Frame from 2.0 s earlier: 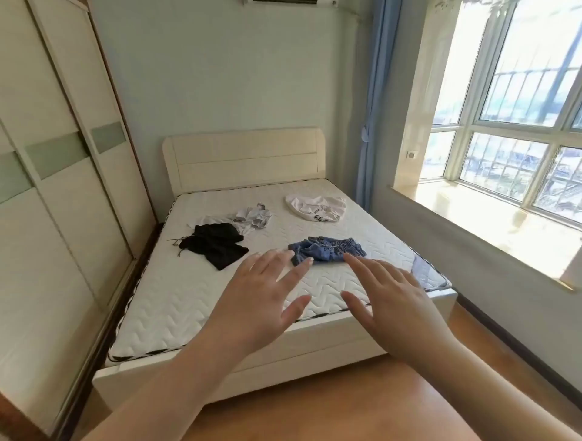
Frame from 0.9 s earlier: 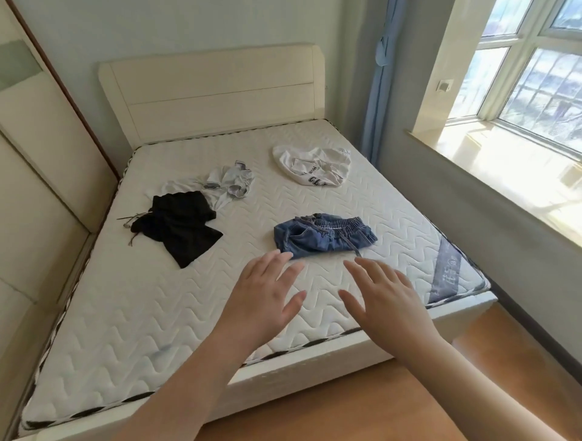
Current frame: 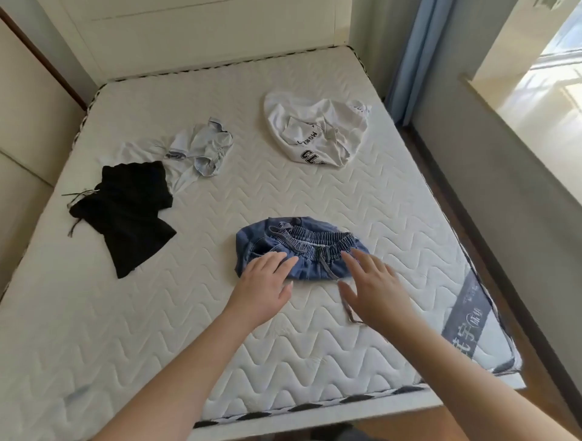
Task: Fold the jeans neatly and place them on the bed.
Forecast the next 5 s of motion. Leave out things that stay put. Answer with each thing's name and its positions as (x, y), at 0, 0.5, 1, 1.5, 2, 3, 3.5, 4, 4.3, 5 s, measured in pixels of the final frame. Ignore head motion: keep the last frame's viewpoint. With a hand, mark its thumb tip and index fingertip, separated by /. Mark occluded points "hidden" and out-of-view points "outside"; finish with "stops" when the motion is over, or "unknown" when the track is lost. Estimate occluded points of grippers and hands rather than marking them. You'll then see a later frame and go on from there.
blue drawstring jeans: (302, 249) (302, 249) (302, 249) (303, 249) (302, 250) (303, 249) (304, 253) (297, 230) (281, 192) outside
left hand: (289, 281)/(291, 257) (294, 258)/(296, 240) (288, 254)/(293, 248) (292, 250)/(293, 249) (314, 298)/(314, 303) (283, 264)/(278, 252) (277, 284)/(272, 281) (219, 197)/(226, 192) (114, 54)/(122, 34) unknown
right hand: (339, 281)/(345, 253) (323, 257)/(326, 238) (325, 255)/(325, 240) (331, 253)/(326, 240) (337, 255)/(331, 247) (351, 276)/(352, 266) (366, 284)/(373, 278) (372, 198)/(377, 193) (375, 61)/(412, 30) unknown

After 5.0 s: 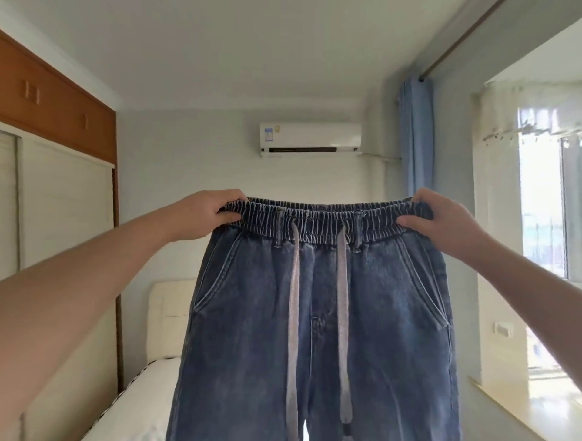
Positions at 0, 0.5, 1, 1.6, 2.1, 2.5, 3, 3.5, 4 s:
blue drawstring jeans: (317, 346) (317, 353) (313, 353) (309, 377) (304, 393) (305, 398) (320, 397) (328, 425) outside
left hand: (240, 214)/(248, 212) (241, 242)/(250, 235) (295, 262)/(287, 246) (298, 284)/(300, 294) (302, 287)/(294, 297) (292, 298)/(297, 296) (282, 333)/(284, 290) (318, 375)/(314, 309) (312, 417)/(312, 392)
right hand: (395, 217)/(414, 217) (379, 237)/(390, 237) (331, 259)/(343, 261) (332, 279)/(327, 299) (322, 299)/(300, 295) (330, 320)/(319, 338) (326, 320)/(328, 314) (318, 336)/(324, 330) (362, 422)/(350, 417)

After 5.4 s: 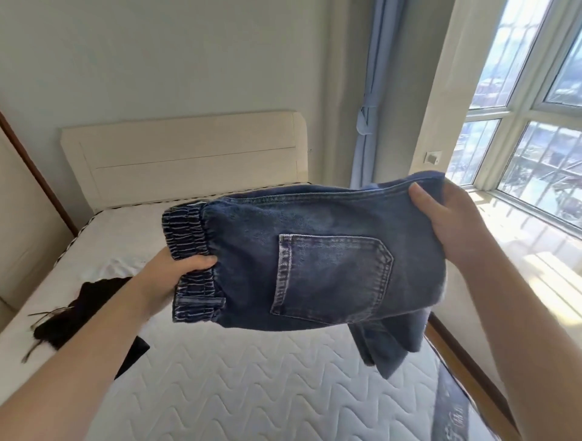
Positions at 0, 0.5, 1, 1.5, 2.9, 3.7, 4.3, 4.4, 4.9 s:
blue drawstring jeans: (341, 264) (350, 368) (312, 420) outside outside outside outside outside outside
left hand: (218, 259)/(221, 243) (237, 397)/(237, 383) outside outside outside (279, 440)/(282, 435) (269, 434)/(273, 428) (263, 435)/(268, 427) outside/(216, 426)
right hand: (410, 184)/(401, 185) (362, 292)/(364, 299) (299, 359)/(306, 377) (204, 422)/(201, 425) outside (320, 427)/(322, 426) (336, 413)/(338, 401) (334, 414)/(349, 396) (300, 418)/(306, 420)

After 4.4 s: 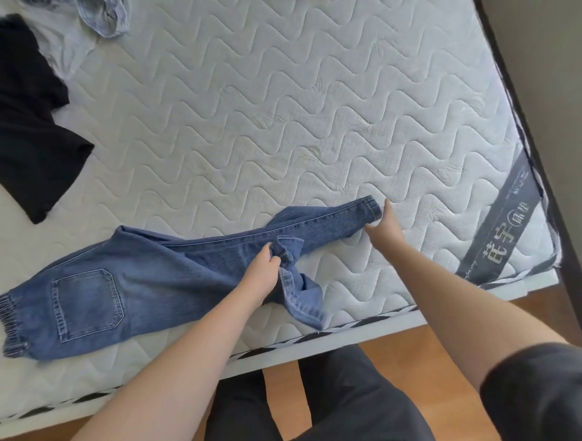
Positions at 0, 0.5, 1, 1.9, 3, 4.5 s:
blue drawstring jeans: (189, 275) (155, 293) (88, 335) outside (241, 334) (251, 275)
left hand: (274, 257)/(280, 244) (216, 278)/(210, 256) (31, 307)/(26, 288) (149, 371)/(146, 343) (403, 205)/(398, 200) (275, 236)/(275, 220)
right hand: (364, 225)/(385, 202) (322, 242)/(329, 240) (193, 297)/(197, 300) (232, 415)/(238, 431) (432, 326)/(443, 341) (327, 291)/(327, 298)

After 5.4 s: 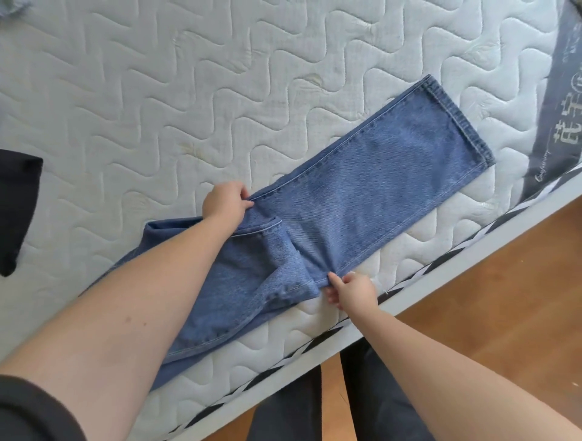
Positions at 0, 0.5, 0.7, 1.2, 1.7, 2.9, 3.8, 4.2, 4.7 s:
blue drawstring jeans: (264, 259) (278, 259) (288, 256) (318, 238) (323, 238) (231, 273) outside outside outside
left hand: (251, 202)/(244, 201) (310, 174)/(306, 167) (344, 156)/(336, 151) (398, 110)/(391, 108) (395, 109)/(391, 97) (137, 275)/(123, 274) (209, 379)/(206, 328) (212, 399)/(235, 391) (488, 261)/(492, 216)
right hand: (330, 272)/(334, 288) (378, 230)/(381, 236) (403, 211)/(407, 214) (473, 169)/(484, 167) (453, 179)/(460, 190) (235, 330)/(224, 328) outside/(246, 380) outside outside

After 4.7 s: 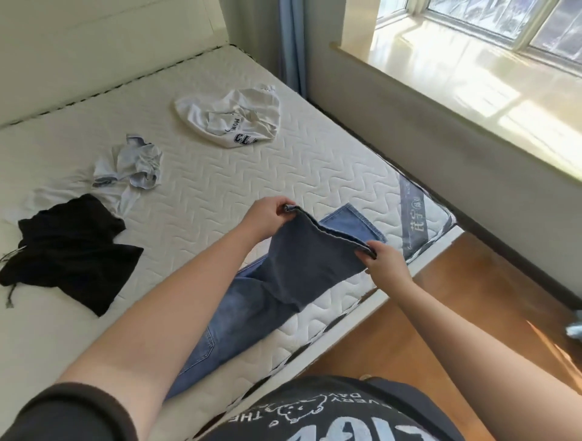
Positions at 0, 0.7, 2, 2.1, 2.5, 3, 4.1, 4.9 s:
blue drawstring jeans: (259, 300) (296, 260) (333, 246) (333, 246) (331, 249) (338, 250) (271, 280) (261, 293)
left hand: (294, 215)/(296, 211) (336, 176)/(331, 179) (345, 209)/(343, 207) (345, 211)/(344, 207) (353, 213)/(342, 211) (358, 206)/(349, 205) (230, 279)/(228, 273) (215, 273)/(208, 275)
right hand: (357, 252)/(362, 260) (385, 220)/(388, 225) (377, 238)/(381, 238) (377, 239)/(381, 238) (376, 242)/(384, 241) (386, 237)/(394, 238) (288, 270)/(285, 268) (255, 265)/(259, 261)

